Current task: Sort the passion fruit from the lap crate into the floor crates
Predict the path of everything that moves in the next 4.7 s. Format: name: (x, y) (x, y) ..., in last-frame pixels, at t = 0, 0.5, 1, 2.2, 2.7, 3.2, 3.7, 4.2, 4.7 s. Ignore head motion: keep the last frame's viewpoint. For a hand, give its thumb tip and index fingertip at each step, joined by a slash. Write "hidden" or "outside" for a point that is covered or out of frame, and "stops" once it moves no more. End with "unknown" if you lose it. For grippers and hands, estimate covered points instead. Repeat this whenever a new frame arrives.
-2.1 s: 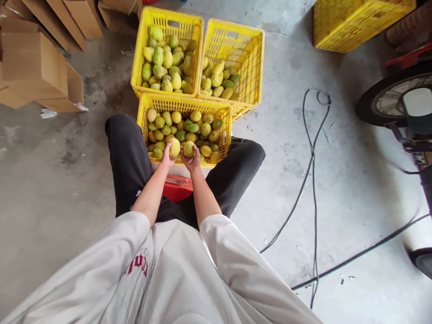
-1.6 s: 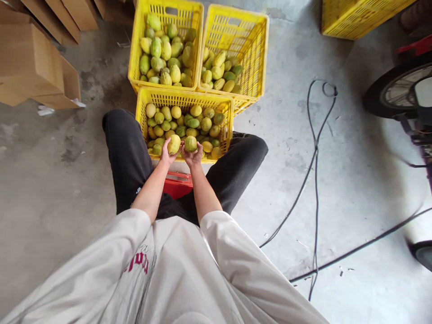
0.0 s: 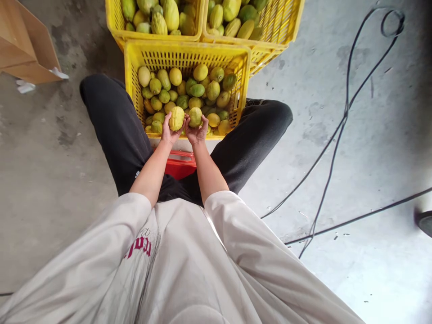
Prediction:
yellow-green passion fruit: (195, 117) (195, 116) (194, 117) (192, 114) (193, 117) (194, 120) (195, 123) (201, 124) (204, 120)

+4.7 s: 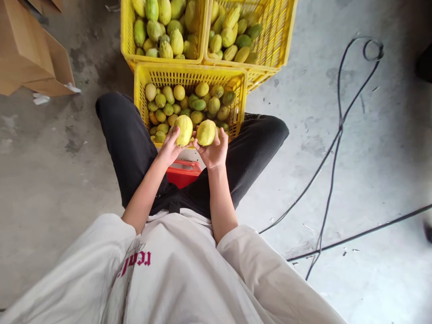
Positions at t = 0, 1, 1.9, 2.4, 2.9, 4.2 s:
yellow-green passion fruit: (206, 132) (204, 129) (200, 125) (202, 126) hidden hidden
left hand: (177, 125)/(184, 123) (168, 117)/(179, 117) (163, 118)/(179, 120) (168, 119)/(179, 113) (166, 123)/(180, 116) (171, 121)/(185, 121)
right hand: (215, 126)/(209, 125) (218, 126)/(208, 123) (209, 121)/(205, 119) (208, 121)/(202, 121) unknown

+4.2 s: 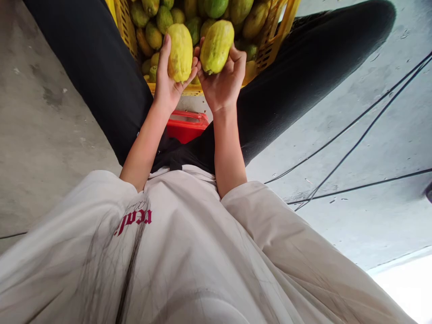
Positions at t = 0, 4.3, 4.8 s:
left hand: (164, 36)/(187, 32) (186, 84)/(184, 76) (184, 84)/(183, 79)

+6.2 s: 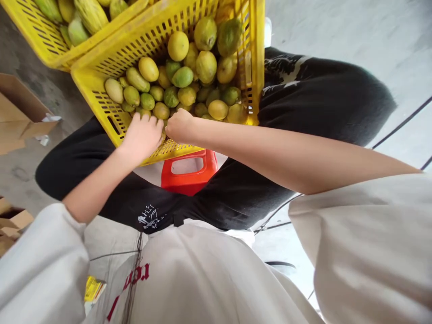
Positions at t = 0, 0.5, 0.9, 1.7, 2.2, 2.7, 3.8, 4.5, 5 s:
left hand: (162, 135)/(161, 126) (170, 144)/(172, 142) (174, 138)/(178, 139) (175, 158)/(176, 150) (176, 157)/(176, 149) (176, 157)/(176, 149) (178, 138)/(174, 129) (157, 127)/(160, 119) (145, 103)/(135, 93)
right hand: (173, 136)/(173, 135) (189, 138)/(189, 140) (186, 142)/(188, 145) (198, 150)/(196, 143) (198, 149)/(197, 143) (198, 149)/(198, 143) (178, 136)/(182, 134) (193, 143)/(189, 129) (190, 143)/(187, 126)

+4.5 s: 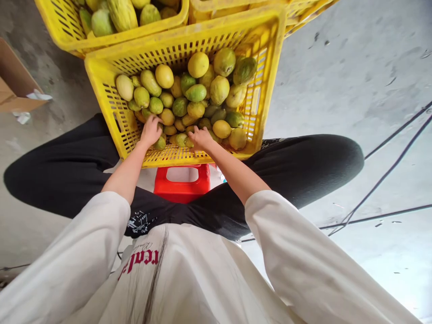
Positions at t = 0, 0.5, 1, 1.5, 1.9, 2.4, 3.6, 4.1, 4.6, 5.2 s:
light green passion fruit with brown marks: (142, 96) (144, 95) (159, 130) (160, 175) (158, 182) (165, 171) (166, 180) (166, 172) (168, 171) (164, 175)
pale yellow passion fruit with green patch: (191, 141) (192, 139) (186, 136) (180, 203) (192, 209) (187, 205) (193, 200) (195, 196) stops
left hand: (160, 128)/(164, 121) (152, 103)/(143, 90) (165, 129)/(155, 122) (146, 173)/(160, 156) (155, 180)/(168, 163) (153, 165)/(162, 162) (163, 169)/(166, 163) (155, 162)/(161, 158) (155, 166)/(163, 151) (161, 163)/(166, 163)
right hand: (192, 150)/(189, 136) (189, 150)/(189, 133) (178, 126)/(183, 123) (188, 178)/(181, 155) (192, 183)/(190, 166) (204, 178)/(196, 164) (198, 172)/(193, 160) (209, 166)/(199, 163) (209, 166)/(199, 162) (198, 167)/(197, 161)

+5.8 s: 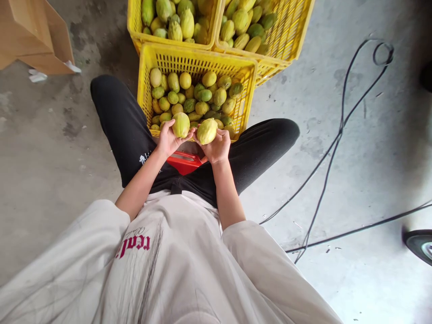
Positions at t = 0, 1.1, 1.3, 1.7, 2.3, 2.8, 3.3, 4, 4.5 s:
left hand: (173, 114)/(180, 115) (181, 120)/(183, 113) (183, 120)/(189, 116) (175, 117)/(186, 115) (176, 117)/(186, 113) (174, 114)/(185, 112) (172, 116)/(186, 114) (174, 115)/(185, 114) (176, 114)/(185, 114)

